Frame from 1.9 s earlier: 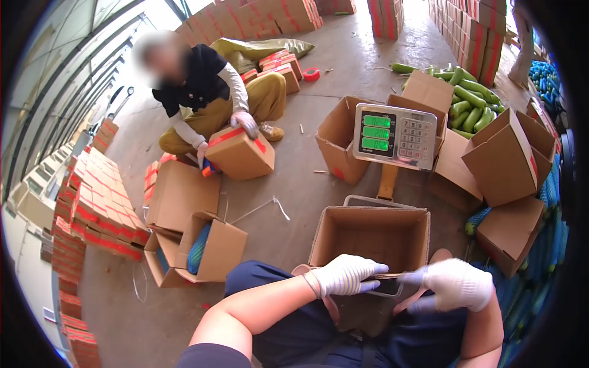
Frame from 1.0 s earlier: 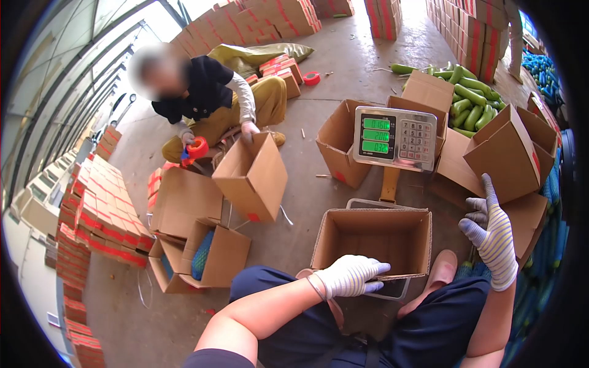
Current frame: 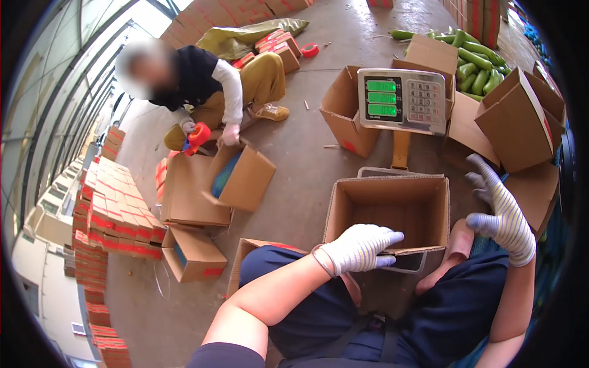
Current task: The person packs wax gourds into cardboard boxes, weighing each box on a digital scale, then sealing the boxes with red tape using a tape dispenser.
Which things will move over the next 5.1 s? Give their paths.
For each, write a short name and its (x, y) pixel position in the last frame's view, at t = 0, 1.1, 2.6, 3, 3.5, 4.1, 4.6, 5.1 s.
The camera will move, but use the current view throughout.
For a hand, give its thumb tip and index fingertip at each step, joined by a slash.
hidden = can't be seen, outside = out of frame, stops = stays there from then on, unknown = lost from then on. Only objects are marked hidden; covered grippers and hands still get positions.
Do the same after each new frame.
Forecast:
left hand: (389, 260)/(399, 236) (391, 260)/(401, 237) (385, 263)/(398, 237) (386, 262)/(398, 237) (386, 262)/(398, 239) (386, 264)/(397, 242) (385, 262)/(396, 244) (391, 264)/(395, 248)
right hand: (467, 225)/(474, 168) (460, 263)/(462, 236) (453, 287)/(452, 258) (454, 283)/(454, 253) (453, 278)/(452, 244) (455, 278)/(453, 240) (459, 275)/(457, 235) (459, 275)/(457, 235)

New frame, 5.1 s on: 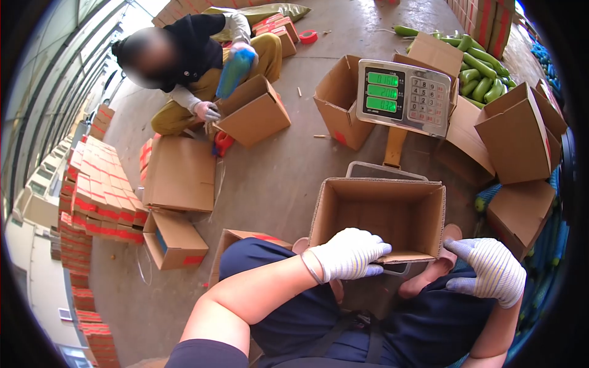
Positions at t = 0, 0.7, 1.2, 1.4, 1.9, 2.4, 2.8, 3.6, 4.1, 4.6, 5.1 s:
left hand: (378, 268)/(384, 252) (378, 268)/(387, 248) (375, 268)/(385, 247) (375, 267)/(385, 246) (375, 268)/(386, 245) (376, 266)/(386, 245) (375, 267)/(386, 245) (374, 266)/(385, 244) (373, 266)/(385, 245) (375, 267)/(386, 244) (379, 223)/(384, 193)

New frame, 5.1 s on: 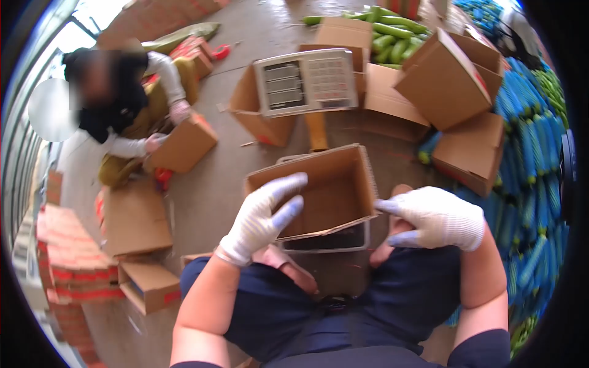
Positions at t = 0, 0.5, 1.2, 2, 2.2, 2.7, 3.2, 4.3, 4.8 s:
open cardboard box: (313, 193) (308, 194) (308, 194) (308, 194) (301, 200) (308, 206) (310, 205) (305, 204) (314, 202)
wax gourd in blue foam net: hidden hidden (442, 211) (482, 176) (382, 201) (318, 217) (316, 222) (335, 219) (335, 219)
left hand: (297, 206)/(295, 177) (326, 224)/(328, 176) (332, 241)/(346, 202) (323, 249)/(324, 210) (305, 251)/(304, 230) (304, 251)/(312, 242) (304, 251)/(312, 237) (329, 257)/(325, 217) (326, 260)/(327, 220)
right hand: (394, 241)/(384, 204) (466, 212)/(471, 201) (429, 240)/(455, 222) (529, 227)/(484, 181) (446, 240)/(400, 188) (330, 230)/(321, 209) (336, 222)/(333, 215) (462, 224)/(473, 206) (447, 233)/(467, 223)

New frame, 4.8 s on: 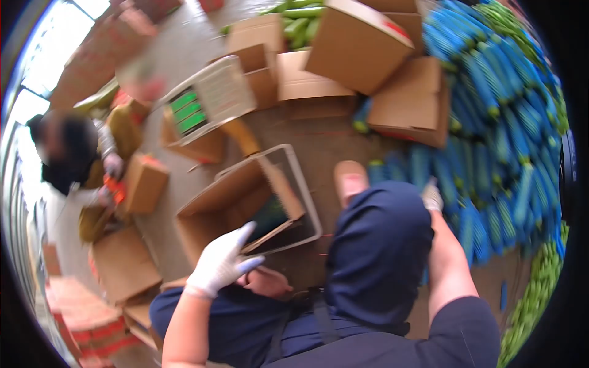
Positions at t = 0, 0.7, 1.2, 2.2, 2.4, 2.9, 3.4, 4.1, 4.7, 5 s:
open cardboard box: (239, 210) (251, 206) (234, 214) (230, 219) (230, 219) (230, 219) (230, 219) (233, 219) (234, 217) (232, 214)
wax gourd in blue foam net: (268, 221) (268, 221) (268, 221) (268, 221) (271, 218) hidden hidden hidden (243, 220) (243, 220)
wax gourd in blue foam net: (421, 172) (415, 182) (337, 154) (197, 160) (208, 163) (231, 170) (229, 172) (235, 230) (236, 211) (247, 207)
left hand: (259, 262)/(250, 224) (256, 262)/(244, 219) (248, 264)/(240, 247) (240, 232)/(236, 203) (270, 215)/(272, 196) (278, 215)/(286, 202) (274, 214)/(279, 202) (240, 268)/(241, 255) (250, 286)/(243, 251) (243, 263)/(241, 244)
right hand: (413, 195)/(433, 179) (413, 201)/(418, 188) (398, 195)/(359, 141) (207, 178)/(206, 149) (210, 180)/(216, 148) (232, 184)/(245, 150) (227, 185)/(236, 153) (225, 236)/(233, 217) (264, 212)/(261, 207) (269, 206)/(272, 199)

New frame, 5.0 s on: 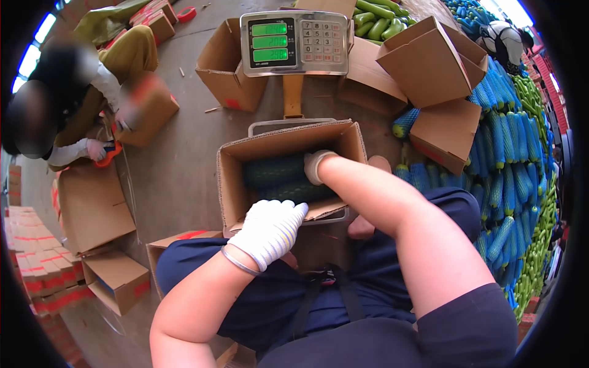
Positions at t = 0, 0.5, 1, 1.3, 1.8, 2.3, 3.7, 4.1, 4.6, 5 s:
left hand: (299, 234)/(299, 211) (315, 232)/(319, 191) (308, 229)/(311, 191) (312, 231)/(317, 190) (309, 238)/(319, 187) (310, 239)/(320, 188) (304, 239)/(313, 188) (304, 239)/(312, 188) unknown
right hand: (312, 176)/(313, 169) (406, 178)/(390, 141) (398, 226)/(385, 195) (402, 232)/(381, 194) (402, 249)/(364, 168) (404, 240)/(403, 215) (406, 232)/(398, 202) (402, 231)/(391, 198) unknown

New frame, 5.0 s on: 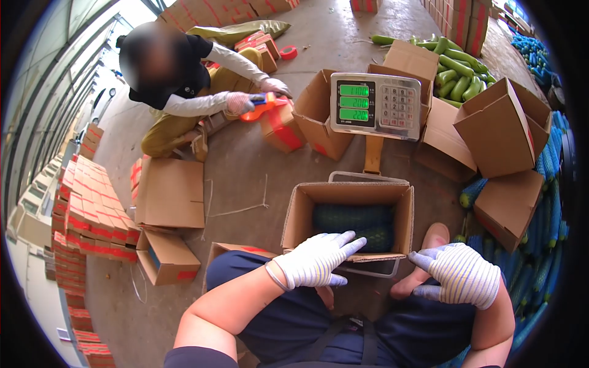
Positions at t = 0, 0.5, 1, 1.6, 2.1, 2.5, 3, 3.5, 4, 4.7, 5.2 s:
right hand: (420, 289)/(420, 259) (421, 289)/(420, 258) (419, 286)/(419, 254) (384, 296)/(375, 264) outside (516, 264)/(520, 258) (484, 285)/(501, 280) (472, 279)/(480, 272) (471, 273)/(477, 269) (472, 276)/(479, 269) (468, 276)/(474, 267)

